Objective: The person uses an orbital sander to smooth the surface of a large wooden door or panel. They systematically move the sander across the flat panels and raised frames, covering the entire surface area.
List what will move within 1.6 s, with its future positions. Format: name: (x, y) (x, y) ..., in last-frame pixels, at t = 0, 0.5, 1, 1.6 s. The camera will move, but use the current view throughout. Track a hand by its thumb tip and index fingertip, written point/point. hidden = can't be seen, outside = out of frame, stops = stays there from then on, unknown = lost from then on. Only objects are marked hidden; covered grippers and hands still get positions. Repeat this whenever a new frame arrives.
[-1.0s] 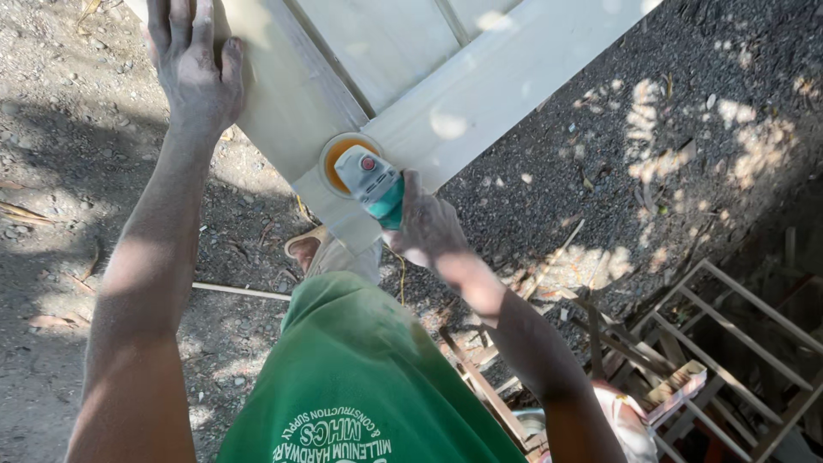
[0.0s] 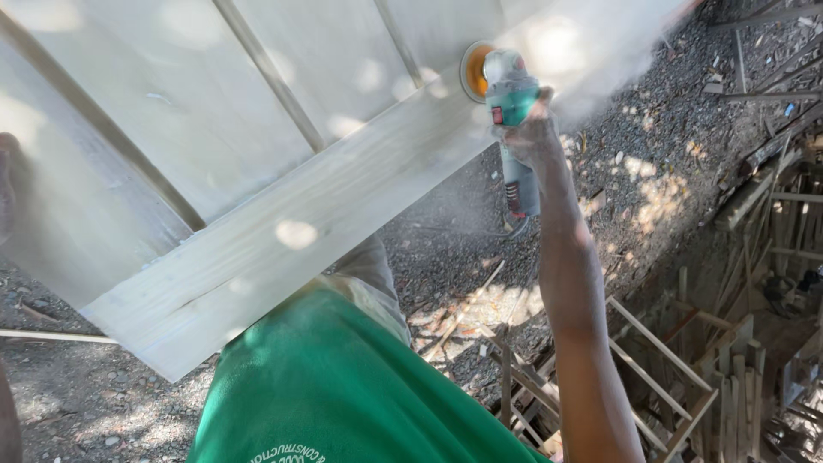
teal and grey power sander with orange disc: (512, 105) (590, 53) (586, 53) (288, 255)
right hand: (493, 131)/(534, 95) (569, 70)/(605, 31) (559, 78)/(583, 39) (303, 272)/(297, 226)

